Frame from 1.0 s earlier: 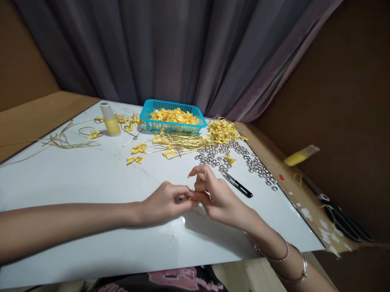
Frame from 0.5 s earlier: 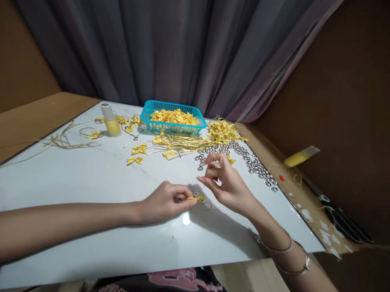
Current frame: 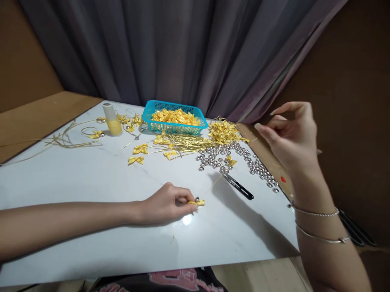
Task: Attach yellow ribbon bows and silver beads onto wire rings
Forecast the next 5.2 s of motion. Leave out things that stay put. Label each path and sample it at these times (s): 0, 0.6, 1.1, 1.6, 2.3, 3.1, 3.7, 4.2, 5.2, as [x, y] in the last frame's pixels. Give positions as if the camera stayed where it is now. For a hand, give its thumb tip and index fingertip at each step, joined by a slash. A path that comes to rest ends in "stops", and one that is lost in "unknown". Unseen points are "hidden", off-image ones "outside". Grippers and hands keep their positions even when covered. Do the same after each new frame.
black thread snips: [239, 187] [239, 187] [239, 187] hidden hidden hidden hidden hidden [231, 185]
thin yellow thread: [229, 168] [243, 166] [210, 190] [208, 196] [208, 191] [205, 197] [205, 187] [205, 189] [201, 189]
left hand: [197, 208]/[193, 212] [196, 212]/[194, 217] [199, 212]/[195, 215] [200, 208]/[195, 211] [200, 208]/[195, 211] [199, 211]/[196, 213] [200, 191]/[199, 205] [200, 192]/[197, 194] [199, 193]/[197, 196]
right hand: [253, 125]/[279, 115] [272, 126]/[298, 118] [215, 164]/[215, 163] [208, 207]/[210, 203] [216, 176]/[219, 185] [203, 180]/[208, 190] [204, 167]/[204, 177] [207, 162]/[205, 170] [238, 189]/[235, 192]

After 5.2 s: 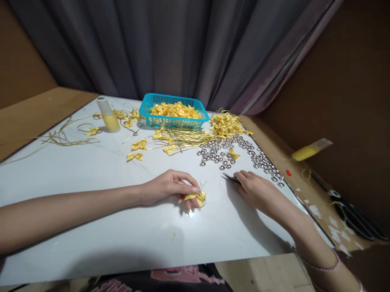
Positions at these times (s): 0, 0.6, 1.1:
black thread snips: [233, 180] [231, 214] [217, 212]
left hand: [200, 190]/[198, 193] [197, 198]/[204, 191] [198, 202]/[207, 194]
right hand: [241, 185]/[238, 188] [218, 215]/[213, 207] [203, 208]/[199, 205]

